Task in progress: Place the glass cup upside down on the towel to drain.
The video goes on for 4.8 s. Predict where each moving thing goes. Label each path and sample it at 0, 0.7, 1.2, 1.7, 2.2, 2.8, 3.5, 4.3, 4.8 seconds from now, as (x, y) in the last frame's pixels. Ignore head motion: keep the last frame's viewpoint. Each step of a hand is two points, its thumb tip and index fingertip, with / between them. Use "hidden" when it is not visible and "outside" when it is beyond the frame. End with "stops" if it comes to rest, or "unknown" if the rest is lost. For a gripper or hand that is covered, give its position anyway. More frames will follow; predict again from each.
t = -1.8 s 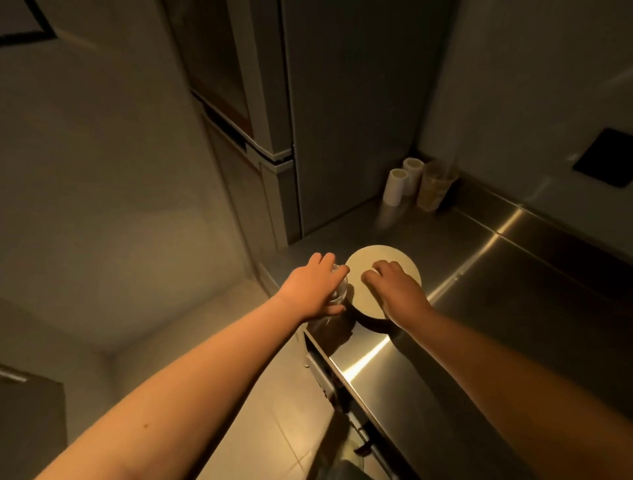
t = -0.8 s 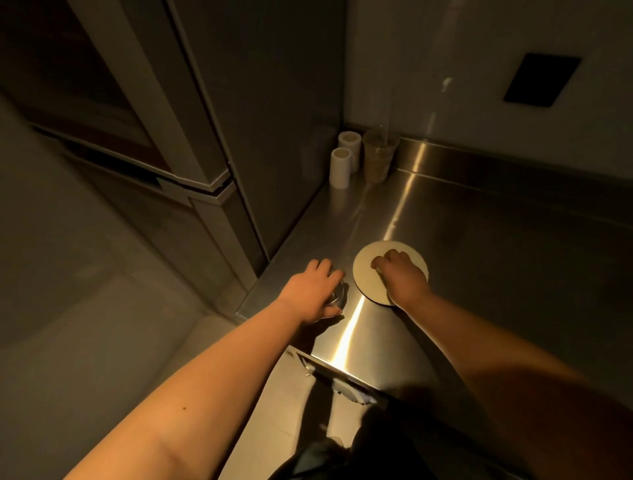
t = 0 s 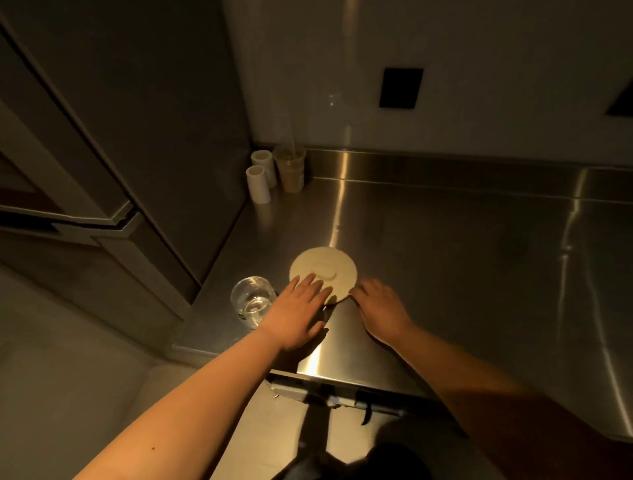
left hand: (325, 319)/(331, 282) (569, 387)/(554, 351) outside outside outside outside outside outside outside
right hand: (359, 301)/(349, 286) outside/(623, 376) outside outside outside outside outside outside outside

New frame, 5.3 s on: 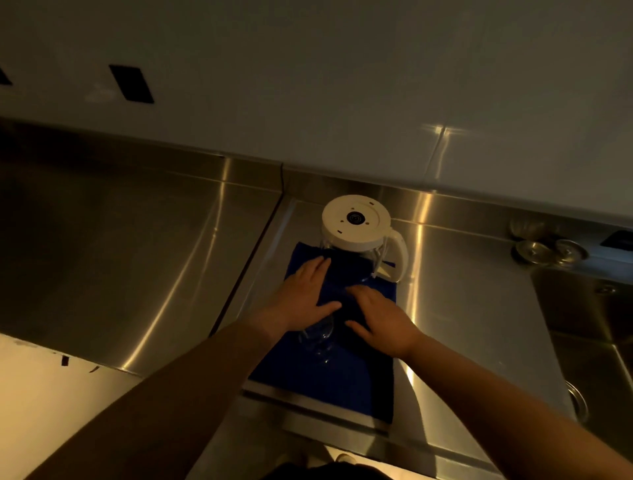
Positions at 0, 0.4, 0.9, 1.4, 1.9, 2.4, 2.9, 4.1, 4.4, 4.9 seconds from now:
glass kettle with cream base and handle: (354, 236) (354, 236) (353, 233) (353, 232) (353, 234) (348, 238) (337, 265) (338, 266) stops
left hand: (340, 301)/(327, 254) (342, 255)/(345, 214) (359, 257)/(353, 214) (363, 251)/(355, 215) (363, 253)/(355, 220) (360, 258)/(352, 223) (346, 288)/(340, 255) (347, 289)/(339, 246) (339, 309)/(323, 254) (332, 348)/(337, 314)
right hand: (344, 320)/(346, 285) (377, 260)/(375, 222) (372, 265)/(364, 227) (372, 264)/(361, 233) (374, 269)/(358, 236) (366, 273)/(355, 244) (357, 296)/(341, 268) (351, 293)/(341, 260) (361, 308)/(354, 267) (367, 310)/(355, 274)

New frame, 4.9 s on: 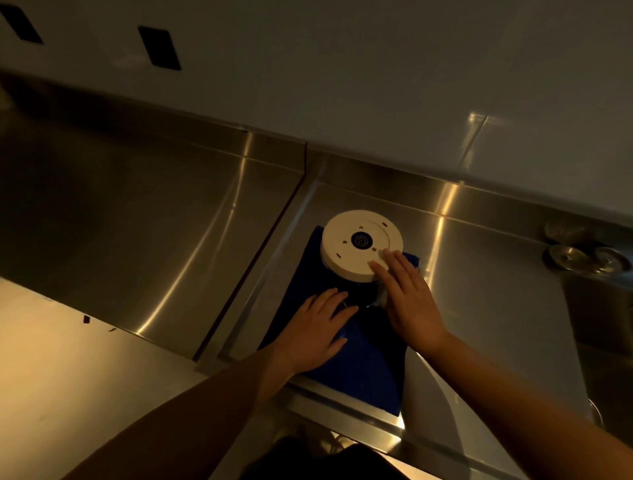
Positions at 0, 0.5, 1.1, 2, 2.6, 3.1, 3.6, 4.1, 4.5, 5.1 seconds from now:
clear glass cup: (335, 323) (339, 325) (343, 345) (317, 344) (330, 340) (319, 330) (319, 322) stops
left hand: (346, 335)/(354, 301) (342, 335)/(349, 301) (348, 369)/(342, 333) (309, 344)/(314, 304) (328, 346)/(331, 297) (318, 352)/(319, 292) (321, 343)/(324, 290) (344, 317)/(357, 275) (354, 300)/(364, 260) (358, 296)/(363, 255)
right hand: (386, 301)/(377, 263) (381, 306)/(371, 268) (352, 362)/(348, 322) (324, 365)/(316, 317) (322, 363)/(326, 309) (301, 350)/(319, 291) (313, 343)/(324, 298) (392, 336)/(370, 304) (426, 324)/(393, 316) (430, 304)/(415, 308)

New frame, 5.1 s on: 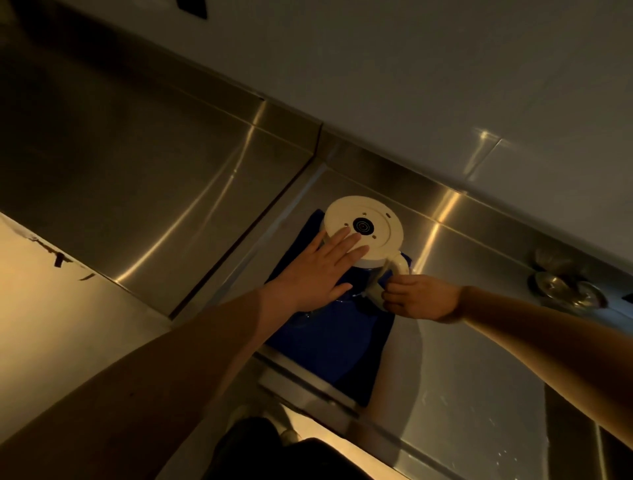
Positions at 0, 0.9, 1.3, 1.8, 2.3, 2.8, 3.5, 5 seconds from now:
glass kettle with cream base and handle: (361, 244) (366, 222) (367, 217) (365, 223) (364, 222) (365, 224) (376, 225) (377, 236)
left hand: (349, 282)/(363, 243) (358, 263)/(391, 221) (347, 257)/(382, 220) (343, 269)/(369, 220) (344, 249)/(371, 216) (343, 244)/(376, 213) (359, 233)/(386, 216) (389, 255)/(396, 243)
right hand: (416, 304)/(401, 305) (398, 276)/(370, 272) (402, 257)/(373, 245) (385, 264)/(368, 238) (381, 261)/(373, 220) (367, 260)/(353, 238) (378, 256)/(366, 233) (365, 282)/(371, 263)

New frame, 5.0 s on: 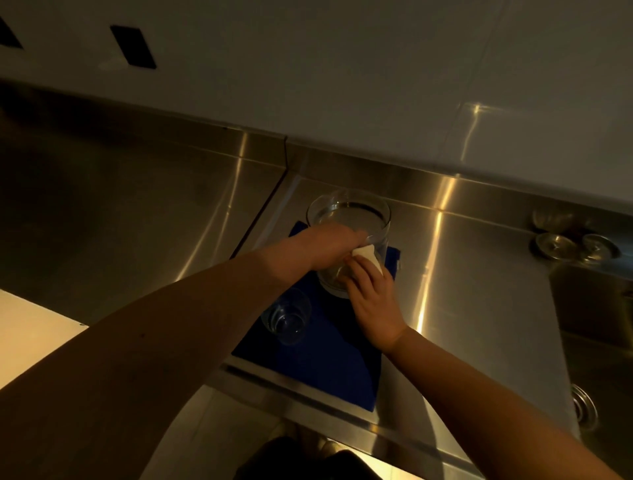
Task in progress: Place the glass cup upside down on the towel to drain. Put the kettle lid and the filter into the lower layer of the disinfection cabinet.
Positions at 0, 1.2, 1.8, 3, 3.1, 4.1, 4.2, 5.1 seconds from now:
clear glass cup: (287, 317) (287, 317) (302, 316) (219, 283) (189, 279) outside outside outside
glass kettle with cream base and handle: (348, 239) (358, 251) (353, 255) (259, 235) (223, 227) outside outside outside
left hand: (360, 255)/(366, 242) (355, 272)/(368, 237) (311, 329)/(311, 284) (221, 297)/(236, 251) (191, 292)/(203, 248) outside outside outside
right hand: (346, 287)/(345, 267) (361, 300)/(357, 270) (354, 293)/(344, 259) (273, 272)/(260, 254) (239, 269)/(222, 244) outside outside outside

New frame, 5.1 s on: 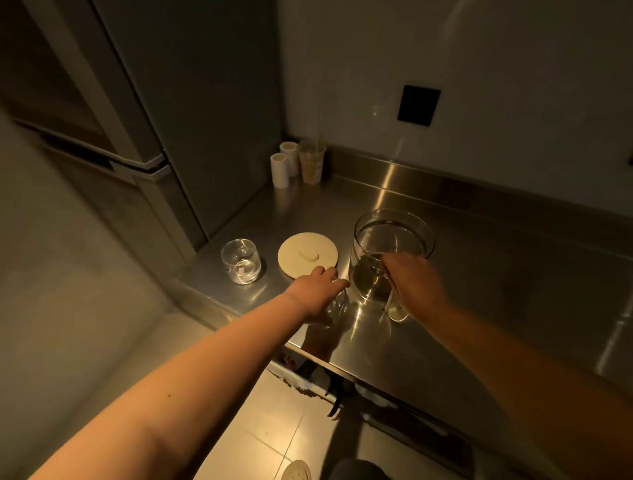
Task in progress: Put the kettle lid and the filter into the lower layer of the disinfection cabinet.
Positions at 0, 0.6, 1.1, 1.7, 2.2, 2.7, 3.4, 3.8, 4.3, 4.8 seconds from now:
clear glass cup: (332, 304) (334, 301) (320, 298) hidden hidden hidden hidden hidden hidden hidden
glass kettle with cream base and handle: (388, 255) (388, 251) (382, 240) hidden hidden hidden hidden hidden hidden hidden
steel-framed glass lower cabinet door: (119, 228) (119, 228) (119, 228) (119, 228) (119, 228) (119, 228) (119, 228) (119, 228) (117, 231) (96, 242)
left hand: (331, 318)/(348, 276) (332, 313)/(351, 273) (305, 281)/(302, 242) (91, 210)/(92, 175) (82, 182)/(84, 153) (74, 179)/(80, 149) (72, 177)/(74, 147) (77, 179)/(77, 148) (83, 178)/(87, 154) (60, 184)/(66, 163)
right hand: (382, 281)/(379, 269) (377, 283)/(376, 269) (317, 249)/(315, 228) (99, 204)/(96, 184) (83, 184)/(81, 161) (88, 185)/(89, 158) (93, 179)/(92, 158) (96, 180)/(94, 156) (94, 175)/(94, 164) (74, 177)/(73, 178)

